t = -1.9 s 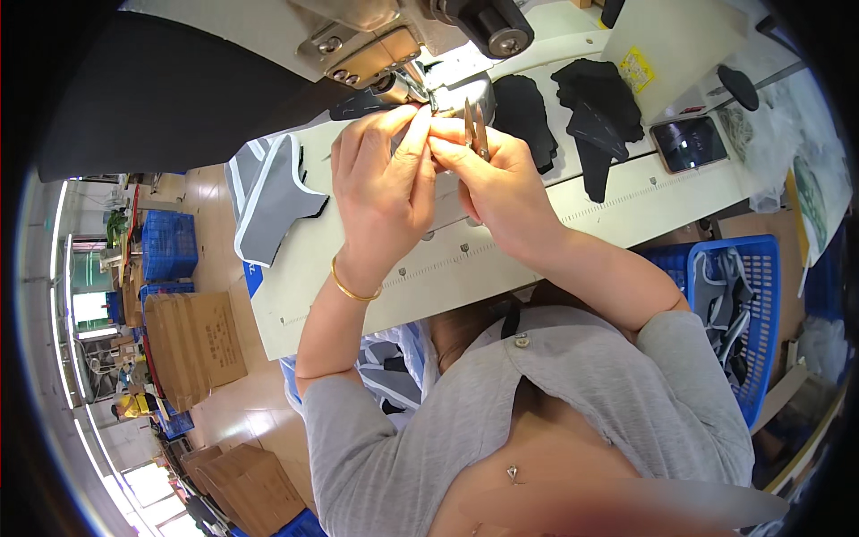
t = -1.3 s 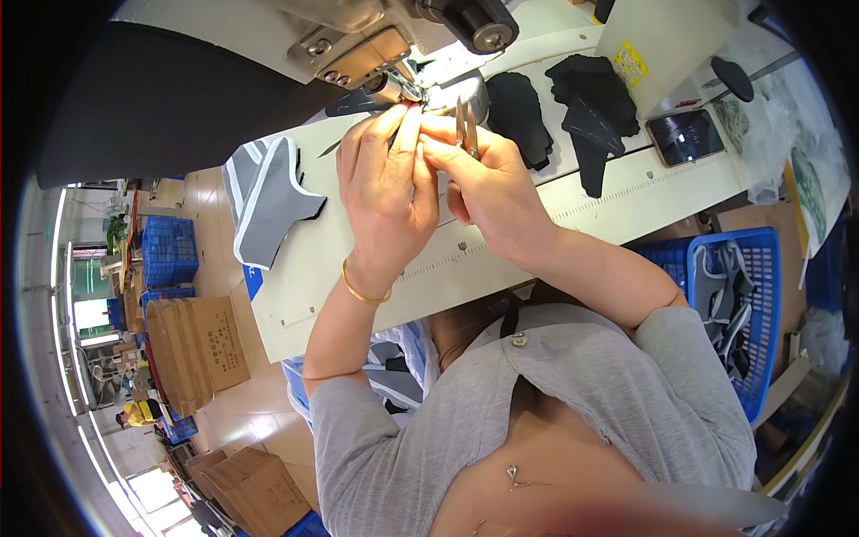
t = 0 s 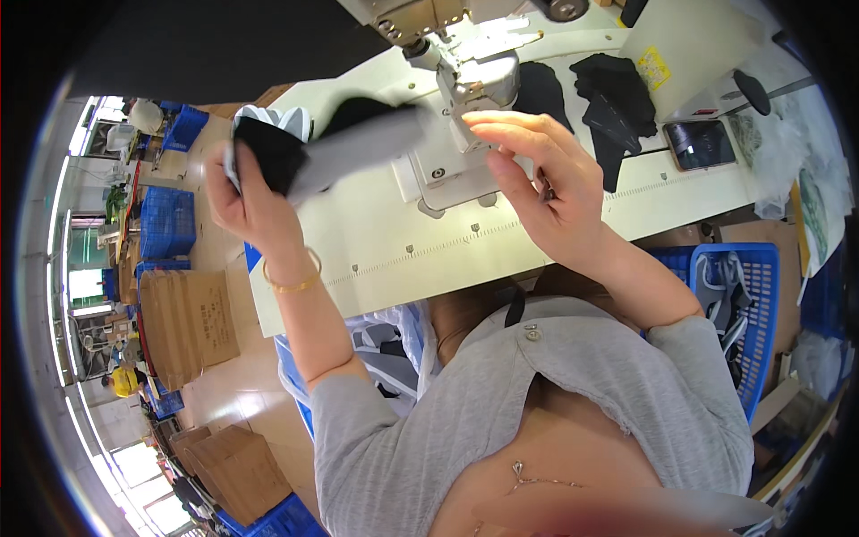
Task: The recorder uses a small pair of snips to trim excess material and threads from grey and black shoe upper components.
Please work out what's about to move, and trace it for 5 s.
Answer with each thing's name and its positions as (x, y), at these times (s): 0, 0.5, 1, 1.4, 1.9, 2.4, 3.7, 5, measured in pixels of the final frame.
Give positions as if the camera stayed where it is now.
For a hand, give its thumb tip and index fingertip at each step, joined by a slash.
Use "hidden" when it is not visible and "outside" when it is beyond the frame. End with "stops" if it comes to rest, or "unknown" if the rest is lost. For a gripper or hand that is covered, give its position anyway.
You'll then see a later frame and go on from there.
small metal thread snips: (544, 185) (499, 194) (497, 200) (494, 227) (520, 207) (502, 224) (494, 202) (512, 160)
grey and black shoe upper: (322, 145) (478, 266) (491, 268) (484, 250) (474, 250) (472, 225) (484, 226) (485, 211)
left hand: (238, 147)/(244, 136) (444, 188)/(456, 200) (464, 190)/(476, 199) (452, 167)/(466, 182) (470, 204)/(467, 202) (424, 186)/(415, 192) (443, 193)/(434, 201) (449, 175)/(440, 169)
right hand: (491, 154)/(479, 129) (495, 207)/(495, 180) (504, 220)/(503, 192) (504, 240)/(508, 214) (513, 225)/(522, 200) (499, 244)/(509, 228) (496, 215)/(510, 196) (489, 173)/(500, 150)

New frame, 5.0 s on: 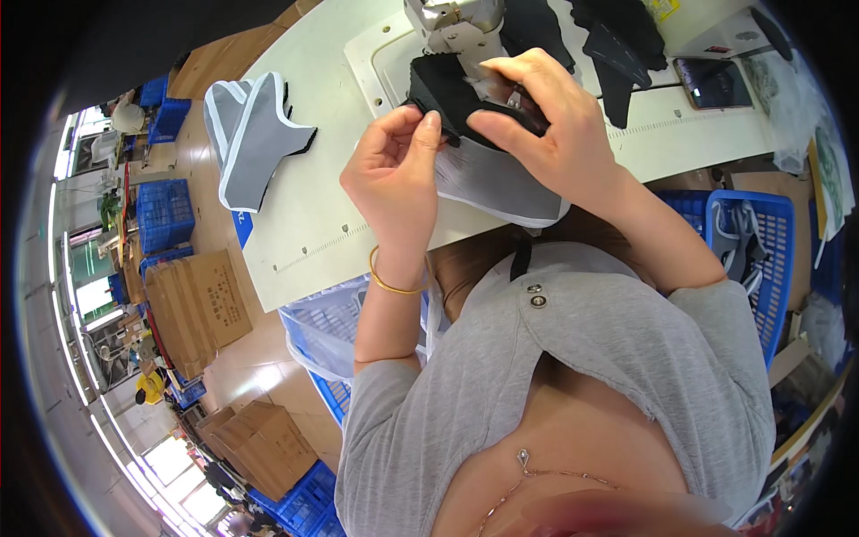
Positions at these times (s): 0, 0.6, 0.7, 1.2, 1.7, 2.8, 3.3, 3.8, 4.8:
small metal thread snips: (507, 94) (454, 109) (460, 101) (478, 133) hidden (531, 169) (498, 147) (539, 141) (681, 63)
grey and black shoe upper: (481, 154) (497, 181) (496, 179) (470, 173) (447, 177) hidden hidden hidden hidden
grey and black shoe upper: (262, 141) (262, 141) (262, 141) (262, 141) (262, 141) (244, 158) (453, 221) (478, 198) (547, 179)
left hand: (433, 117)/(422, 111) (452, 132)/(448, 116) (446, 126)/(441, 115) (419, 125)/(412, 119) (366, 170)/(353, 160) (289, 144)/(289, 131) (404, 172)/(405, 160) (456, 136)/(454, 148) (484, 121)/(492, 131)
right hand: (480, 110)/(492, 83) (459, 127)/(469, 97) (465, 119)/(471, 93) (480, 152)/(478, 125) (510, 130)/(500, 119) (493, 180)/(494, 165) (475, 167)/(464, 148) (507, 157)/(503, 140) (658, 57)/(645, 59)

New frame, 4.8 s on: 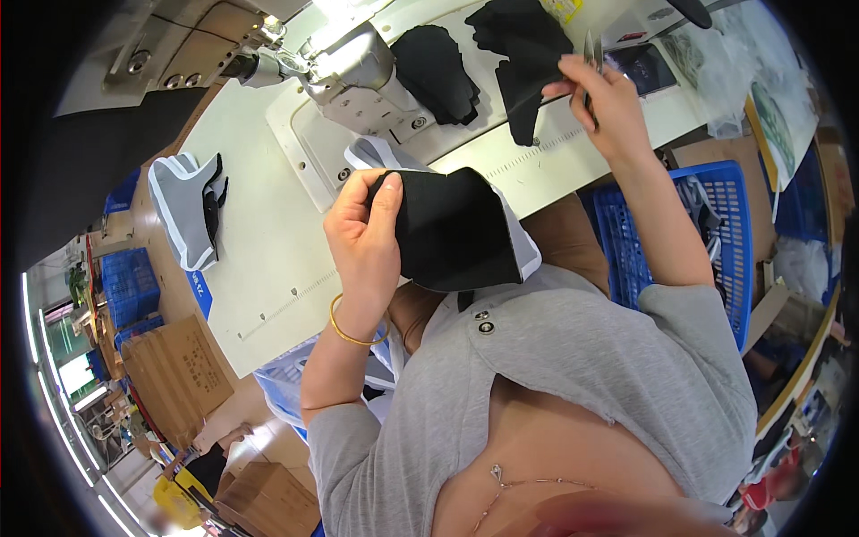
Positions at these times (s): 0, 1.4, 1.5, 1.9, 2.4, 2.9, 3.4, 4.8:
small metal thread snips: (592, 64) (463, 170) (463, 169) (467, 165) (458, 163) (429, 130) (389, 73) (415, 107)
grey and black shoe upper: (454, 228) (441, 234) (442, 234) (447, 235) (441, 234) (375, 219) (345, 186) (357, 196)
black fabric piece: (529, 64) (429, 217) (430, 218) (432, 218) (427, 216) (339, 169) (300, 128) (291, 119)
left hand: (394, 176)/(404, 183) (368, 191)/(401, 179) (375, 191)/(403, 181) (388, 192)/(394, 177) (379, 189)/(383, 176) (322, 127)/(323, 118) (298, 77)/(295, 61) (336, 160)/(343, 121)
right hand: (567, 64)/(554, 69) (443, 194)/(444, 194) (442, 193)/(445, 191) (453, 187)/(458, 174) (449, 180)/(457, 167) (390, 153)/(400, 149) (356, 104)/(372, 113) (382, 148)/(364, 134)

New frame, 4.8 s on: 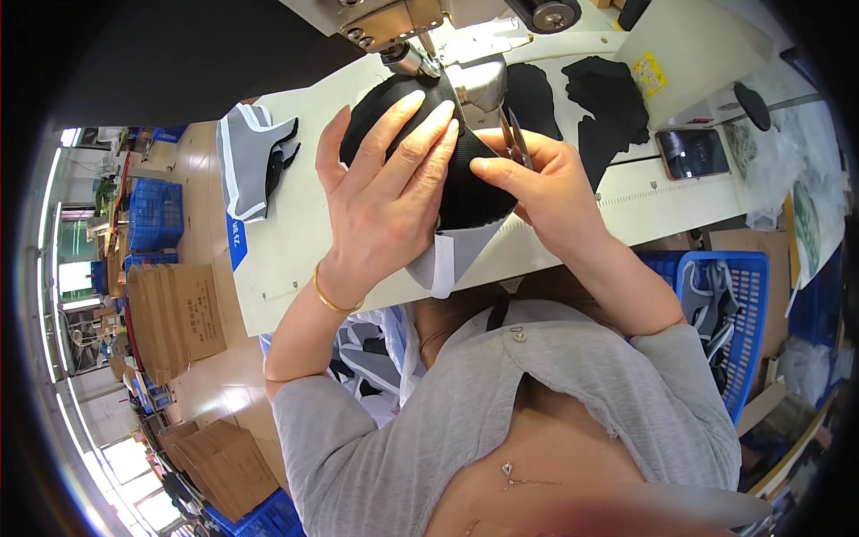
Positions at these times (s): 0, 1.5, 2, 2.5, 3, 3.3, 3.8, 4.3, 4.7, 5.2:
small metal thread snips: (515, 141) (504, 102) (495, 134) (565, 224) (536, 204) (557, 109) (552, 113) (544, 104) (511, 210) (470, 189)
grey and black shoe upper: (450, 201) (427, 156) (404, 163) (431, 288) (454, 231) (451, 206) (454, 206) (453, 209) (438, 212) (435, 230)
black fabric piece: (409, 114) (397, 99) (368, 92) (474, 242) (513, 251) (517, 246) (515, 244) (516, 246) (525, 254) (519, 246)
black fabric piece: (532, 98) (532, 98) (532, 98) (532, 98) (532, 98) (532, 98) (530, 135) (528, 145) (465, 281) (457, 260)
left hand: (436, 164)/(453, 133) (403, 121)/(351, 77) (361, 105)/(361, 83) (424, 236)/(437, 217) (430, 231)/(438, 229) (426, 196)/(422, 205) (433, 195)/(425, 203) (434, 199)/(425, 206) (422, 203)/(421, 203) (425, 214)/(430, 213)
right hand: (479, 167)/(464, 149) (477, 113)/(470, 115) (463, 139)/(474, 94) (515, 214)/(519, 164) (502, 208)/(501, 209) (533, 107)/(541, 93) (544, 115)/(552, 105) (536, 108)/(546, 90) (482, 234)/(486, 213) (465, 215)/(463, 201)

